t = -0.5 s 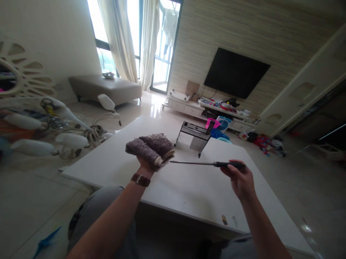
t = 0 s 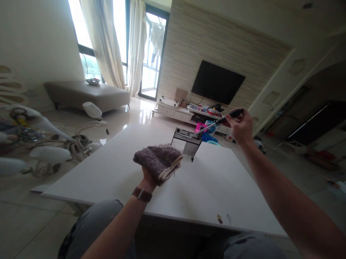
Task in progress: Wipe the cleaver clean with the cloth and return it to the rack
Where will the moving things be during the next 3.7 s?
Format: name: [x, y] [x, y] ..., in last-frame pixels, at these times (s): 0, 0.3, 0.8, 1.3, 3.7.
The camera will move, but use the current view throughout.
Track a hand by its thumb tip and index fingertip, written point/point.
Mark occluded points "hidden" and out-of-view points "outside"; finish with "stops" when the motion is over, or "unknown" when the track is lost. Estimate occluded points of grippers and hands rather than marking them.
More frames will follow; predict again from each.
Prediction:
fluffy purple-gray cloth: [159, 162] [159, 162] [160, 163] [158, 163] [114, 151]
black-handled honing steel: [217, 123] [208, 116] [202, 117] [193, 123] [165, 152]
right hand: [224, 114]/[231, 113] [210, 106]/[216, 105] [204, 105]/[209, 101] [193, 117]/[197, 114] [166, 168]/[158, 168]

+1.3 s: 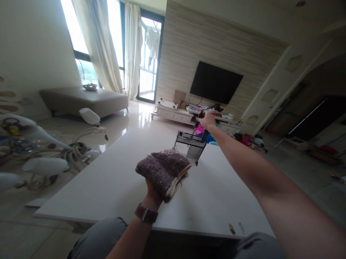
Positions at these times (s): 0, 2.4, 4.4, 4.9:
fluffy purple-gray cloth: [164, 172] [114, 162] [149, 166] hidden
black-handled honing steel: [197, 125] [171, 161] [159, 198] [159, 198]
black-handled cleaver: [195, 150] [195, 150] [214, 111] [205, 169]
left hand: [151, 161]/[165, 152] [101, 154]/[118, 140] [134, 157]/[147, 148] unknown
right hand: [196, 119]/[200, 116] [172, 177]/[164, 178] [233, 90]/[237, 87] [214, 153]/[217, 152]

